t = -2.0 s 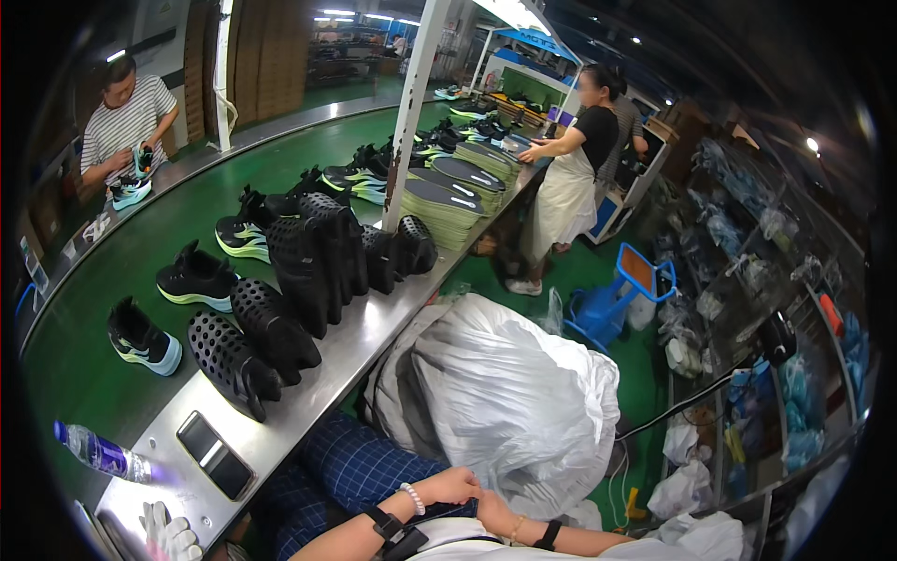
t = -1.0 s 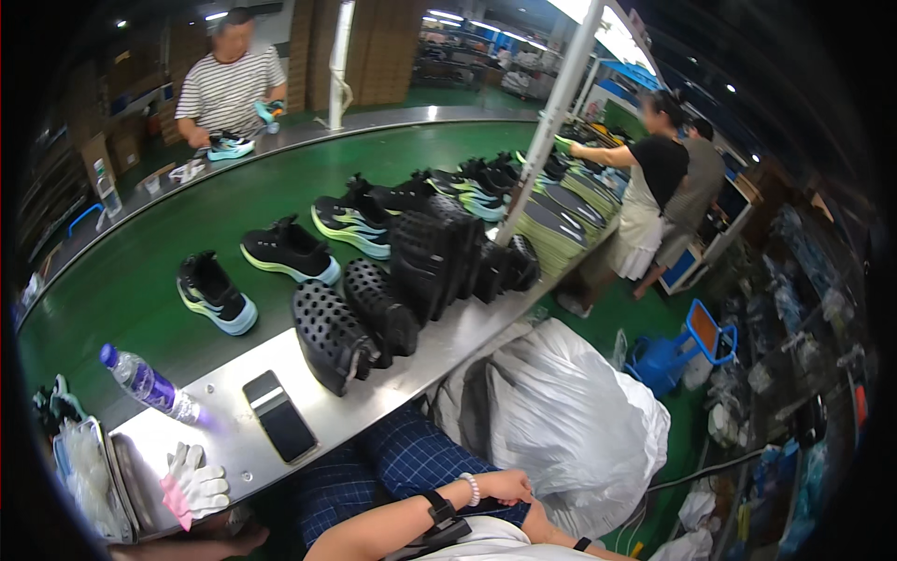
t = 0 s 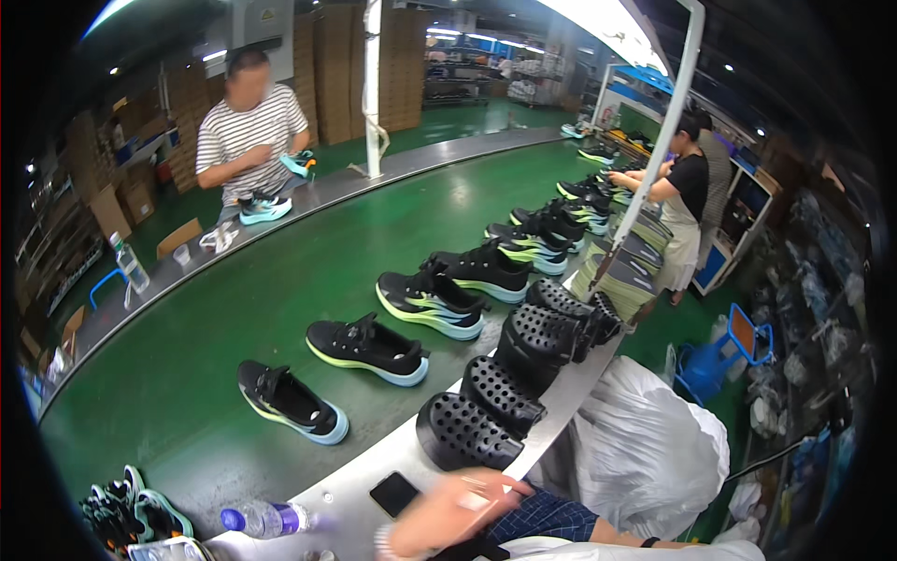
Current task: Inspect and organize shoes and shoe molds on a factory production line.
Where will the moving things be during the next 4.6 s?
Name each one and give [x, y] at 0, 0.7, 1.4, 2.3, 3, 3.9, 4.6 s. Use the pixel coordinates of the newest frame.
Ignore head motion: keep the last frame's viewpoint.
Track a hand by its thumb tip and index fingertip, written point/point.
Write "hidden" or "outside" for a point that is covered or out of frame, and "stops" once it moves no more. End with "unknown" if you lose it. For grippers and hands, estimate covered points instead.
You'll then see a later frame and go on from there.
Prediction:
black sneaker with green-blue sole: [292, 401] [329, 389] [328, 397] [308, 407] [296, 402] [303, 411] [272, 455]
black sneaker with green-blue sole: [367, 349] [367, 349] [367, 349] [367, 349] [367, 349] [367, 349] [323, 375]
black perforated shoe mold: [468, 428] [468, 428] [465, 430] [328, 396] hidden hidden hidden
black perforated shoe mold: [502, 391] [502, 391] [502, 391] [502, 391] [502, 391] [498, 387] [479, 366]
left hand: [498, 500]/[510, 492] [365, 415]/[354, 412] [341, 399]/[304, 368] [352, 434]/[339, 418] [338, 442]/[329, 432] [292, 400]/[264, 389] [358, 405]/[339, 388]
right hand: [561, 513]/[562, 514] [590, 521]/[590, 520] [489, 461]/[512, 436] [316, 390]/[330, 372] [298, 393]/[302, 391] [509, 426]/[526, 388] [515, 411]/[525, 368]

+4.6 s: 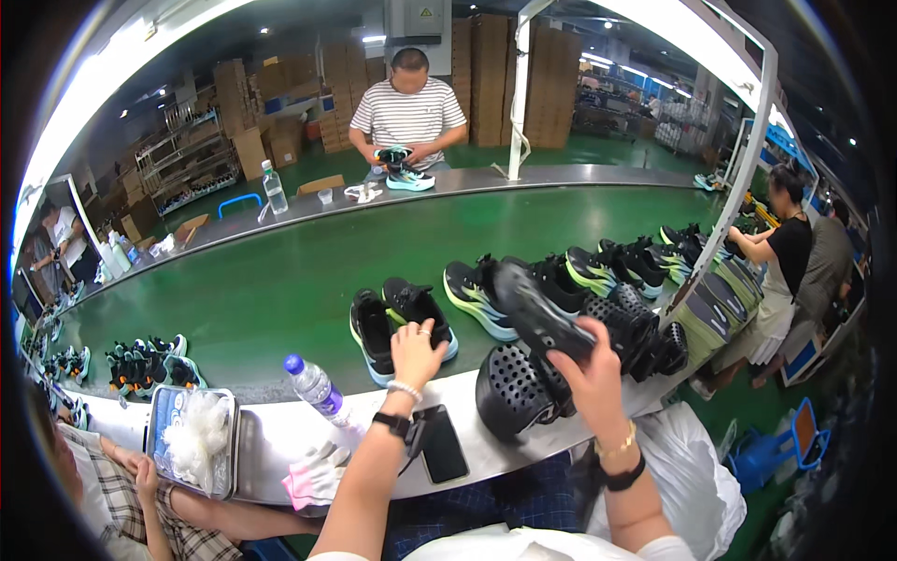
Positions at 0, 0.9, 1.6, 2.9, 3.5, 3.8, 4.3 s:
black sneaker with green-blue sole: [418, 314] [398, 328] [394, 322] [379, 323] [351, 328] stops
black perforated shoe mold: [540, 314] [413, 342] hidden hidden hidden hidden hidden
left hand: [436, 344]/[426, 325] [417, 360]/[408, 347] [402, 369]/[396, 366] [373, 304]/[373, 307] [387, 551]/outside [387, 509]/[390, 511] [400, 416]/[401, 423]
right hand: [553, 355]/[575, 327] [401, 333]/[414, 318] [396, 325]/[398, 324] [583, 492]/[591, 494] [581, 503]/[572, 509] [569, 505]/[567, 508] [554, 472]/[553, 479]

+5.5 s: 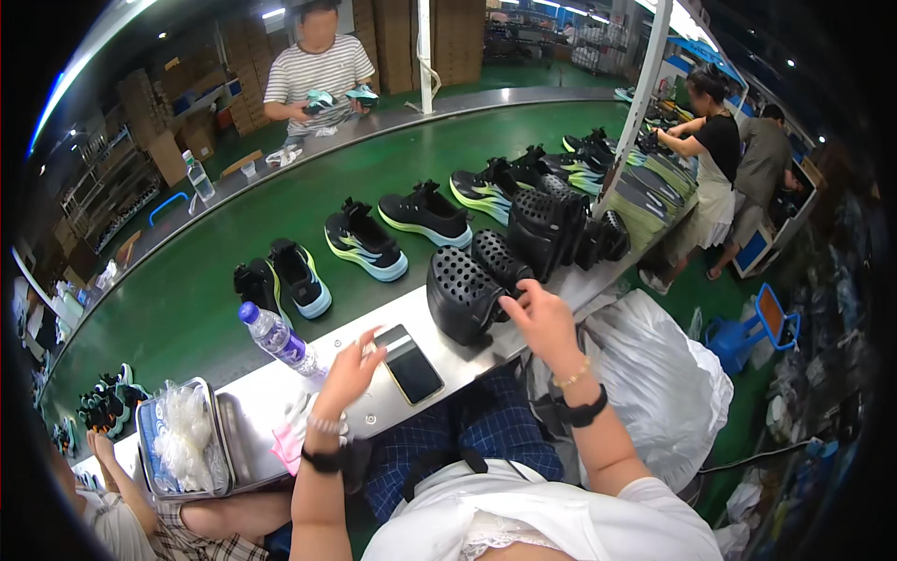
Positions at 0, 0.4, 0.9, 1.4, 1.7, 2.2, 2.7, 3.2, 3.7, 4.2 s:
black sneaker with green-blue sole: [364, 241] [359, 242] [356, 256] [346, 255] [349, 261] [350, 266] [344, 272] [336, 275] [313, 279] [313, 279]
black sneaker with green-blue sole: [425, 215] [425, 215] [425, 215] [425, 215] [425, 215] [425, 215] [425, 215] [425, 215] [390, 228] [367, 251]
black perforated shoe mold: [464, 289] [460, 289] [376, 261] [361, 249] hidden hidden hidden hidden hidden hidden
black perforated shoe mold: [500, 261] [500, 261] [500, 261] [500, 261] [500, 261] [500, 261] [498, 265] [501, 267] [501, 269] [467, 224]
left hand: [381, 353]/[380, 330] [390, 268]/[377, 247] [378, 285]/[370, 275] [371, 297]/[361, 285] [367, 303]/[360, 289] [347, 275]/[326, 259] [344, 261]/[324, 247] [323, 270]/[312, 249] [416, 252]/[407, 237] [386, 281]/[376, 270]
right hand: [507, 300]/[526, 295] [469, 305]/[503, 295] [375, 258]/[399, 243] [356, 258]/[360, 261] [354, 260]/[357, 263] [391, 264]/[391, 252] [507, 288]/[519, 268] [499, 297]/[523, 271] [504, 300]/[527, 270] [473, 254]/[498, 225]

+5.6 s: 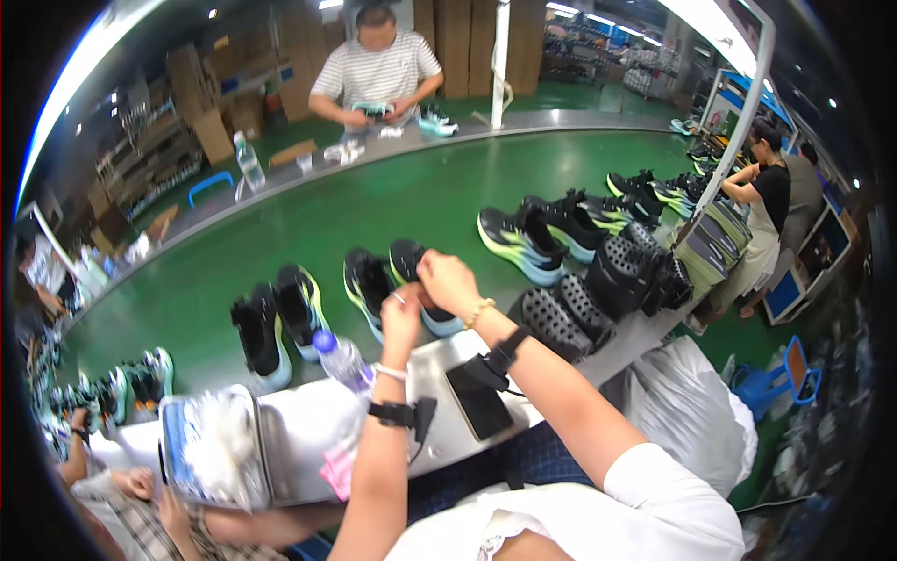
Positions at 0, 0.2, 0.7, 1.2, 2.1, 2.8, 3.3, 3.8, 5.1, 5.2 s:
left hand: [414, 298]/[421, 292] [382, 267]/[394, 255] [457, 258]/[466, 251] [448, 249]/[456, 238] [428, 304]/[441, 329] [422, 375]/[434, 392] [444, 365]/[454, 377] [549, 383]/[563, 377] [554, 390]/[563, 387] [550, 389]/[558, 387]
right hand: [425, 271]/[431, 276] [445, 348]/[456, 358] [462, 386]/[466, 390] [462, 402]/[465, 403] [498, 400]/[490, 410] [517, 387]/[508, 396] [534, 364]/[507, 380] [665, 386]/[576, 365] [603, 456]/[583, 389] [587, 455]/[576, 389]

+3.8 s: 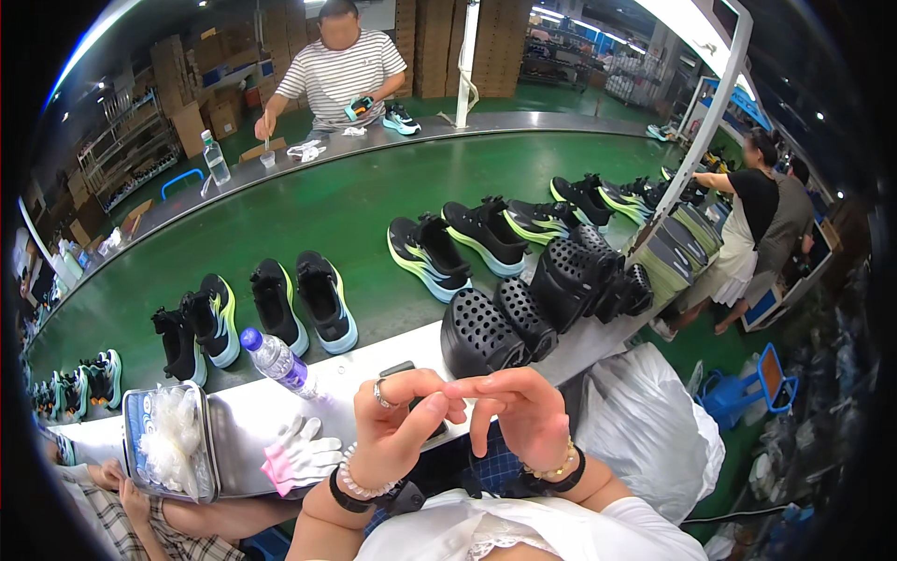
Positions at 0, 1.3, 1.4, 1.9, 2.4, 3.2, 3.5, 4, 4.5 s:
left hand: [437, 397]/[453, 393] [441, 406]/[454, 403] [437, 405]/[449, 402] [430, 395]/[443, 394] [434, 392]/[449, 388] [427, 375]/[438, 375] [426, 379]/[442, 376] [427, 385]/[443, 380] [422, 378]/[432, 379]
right hand: [571, 415]/[469, 380] [492, 485]/[468, 408] [477, 481]/[463, 407] [497, 476]/[455, 396] [487, 463]/[460, 389] [465, 449]/[453, 382] [485, 448]/[458, 375] [466, 450]/[454, 385] [458, 465]/[446, 396]

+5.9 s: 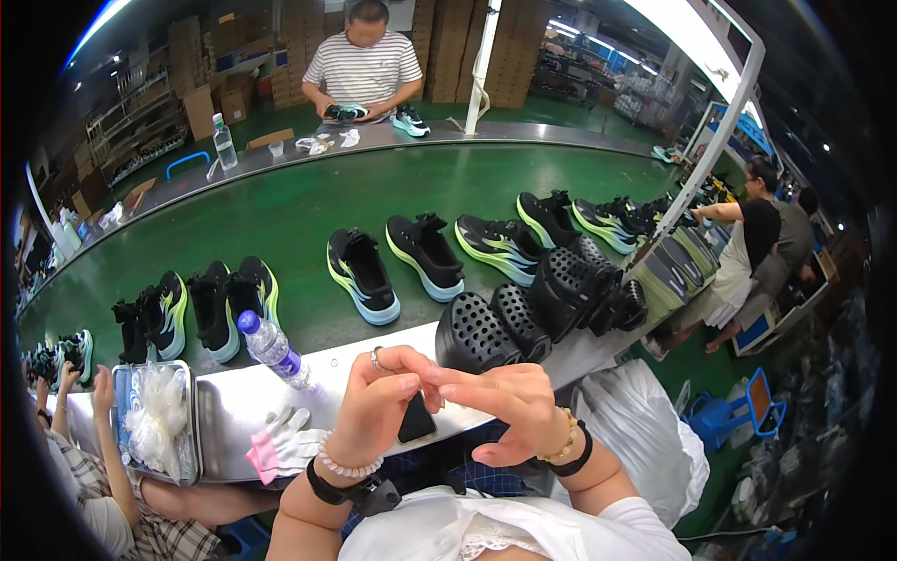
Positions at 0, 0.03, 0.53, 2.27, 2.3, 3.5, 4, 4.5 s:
black sneaker with green-blue sole: [363, 275] [363, 275] [363, 275] [363, 275] [363, 275] [323, 283] [361, 274] [355, 284]
black perforated shoe mold: [476, 332] [476, 332] [476, 332] [476, 332] [476, 332] [473, 335] [472, 334] [361, 272]
left hand: [413, 377]/[428, 381] [413, 380]/[429, 382] [411, 384]/[429, 385] [415, 393]/[414, 381] [415, 391]/[414, 379] [342, 314]/[317, 288] [382, 319]/[374, 311] [347, 300]/[335, 288]
right hand: [460, 448]/[444, 384] [462, 449]/[445, 384] [454, 452]/[441, 388] [463, 474]/[439, 386] [457, 470]/[439, 386] [485, 341]/[515, 335] [479, 356]/[518, 355] [358, 285]/[391, 282]

